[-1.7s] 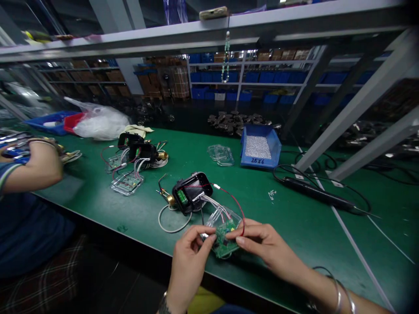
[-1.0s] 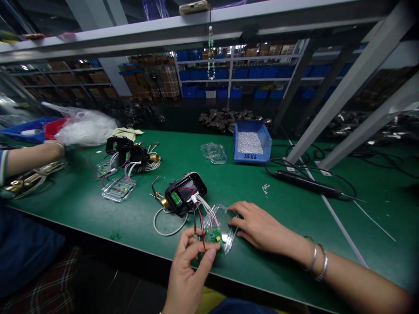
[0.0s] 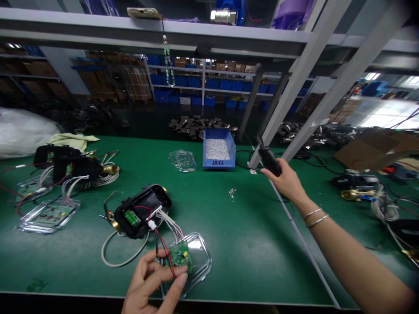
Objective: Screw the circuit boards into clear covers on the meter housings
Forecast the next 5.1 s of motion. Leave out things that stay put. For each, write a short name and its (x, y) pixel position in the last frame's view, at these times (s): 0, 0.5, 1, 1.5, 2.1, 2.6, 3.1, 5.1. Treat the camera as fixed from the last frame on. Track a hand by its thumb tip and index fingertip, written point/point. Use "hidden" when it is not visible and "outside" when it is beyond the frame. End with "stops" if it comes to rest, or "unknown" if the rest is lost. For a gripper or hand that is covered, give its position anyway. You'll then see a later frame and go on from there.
black electric screwdriver: (271, 162) (263, 165) (287, 164) (263, 184) (253, 190) (270, 191) (268, 195) hidden
green circuit board: (177, 257) (183, 253) (181, 252) (183, 249) (183, 252) (186, 249) (190, 255) (194, 253)
left hand: (180, 277)/(179, 270) (189, 267)/(183, 270) (191, 255)/(187, 253) (190, 246)/(191, 244) (195, 252)/(188, 241) (197, 252)/(195, 246) (190, 261)/(192, 258) (198, 256)/(197, 252)
right hand: (262, 170)/(269, 163) (240, 168)/(246, 163) (253, 168)/(258, 160) (246, 184)/(245, 174) (242, 196)/(239, 180) (295, 175)/(284, 160) (273, 175)/(279, 163) unknown

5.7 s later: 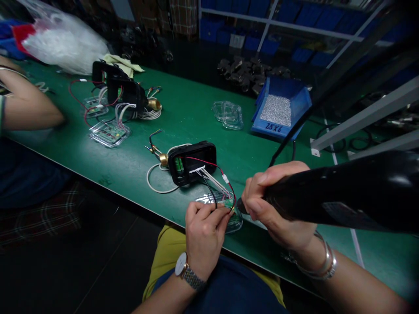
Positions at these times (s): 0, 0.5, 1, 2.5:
black electric screwdriver: hidden outside (376, 129) hidden
left hand: (228, 212)/(231, 211) (230, 214)/(227, 203) (228, 214)/(222, 198) (260, 194)/(268, 191)

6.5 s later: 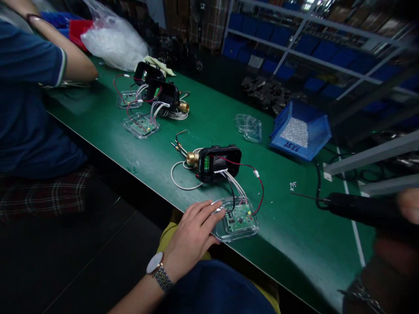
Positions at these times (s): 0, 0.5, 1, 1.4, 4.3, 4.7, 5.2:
black electric screwdriver: hidden (335, 210) (321, 210) (322, 213) (322, 213) (322, 213) hidden
black meter housing with wires: (219, 164) (219, 164) (219, 164) (216, 163) (143, 102) stops
green circuit board: (238, 218) (230, 196) (229, 196) (199, 204) hidden (123, 161) (123, 161)
clear plastic cover: (236, 220) (229, 202) (227, 200) (194, 206) hidden (119, 159) (119, 159)
black meter housing with wires: hidden hidden hidden hidden outside (173, 106) (201, 153)
left hand: (219, 237)/(228, 217) (202, 185)/(205, 194) (197, 185)/(202, 194) (167, 189)/(175, 198) (271, 212)/(236, 145) (195, 127)/(158, 100) (200, 168)/(186, 135)

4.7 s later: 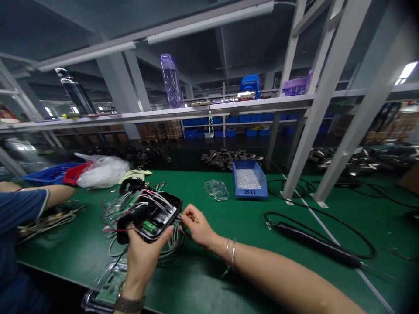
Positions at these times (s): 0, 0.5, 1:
black meter housing with wires: (155, 216) (185, 235) (185, 233)
left hand: (171, 224)/(145, 214) (187, 251)/(170, 225) (164, 214)/(164, 210)
right hand: (178, 216)/(185, 221) (214, 195)/(218, 186) (226, 186)/(221, 184)

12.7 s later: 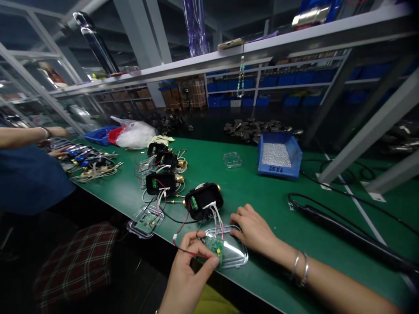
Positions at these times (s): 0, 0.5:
clear plastic cover: (228, 247) (234, 240)
green circuit board: (212, 249) (220, 244)
right hand: (232, 232)/(232, 226) (283, 225)/(278, 211)

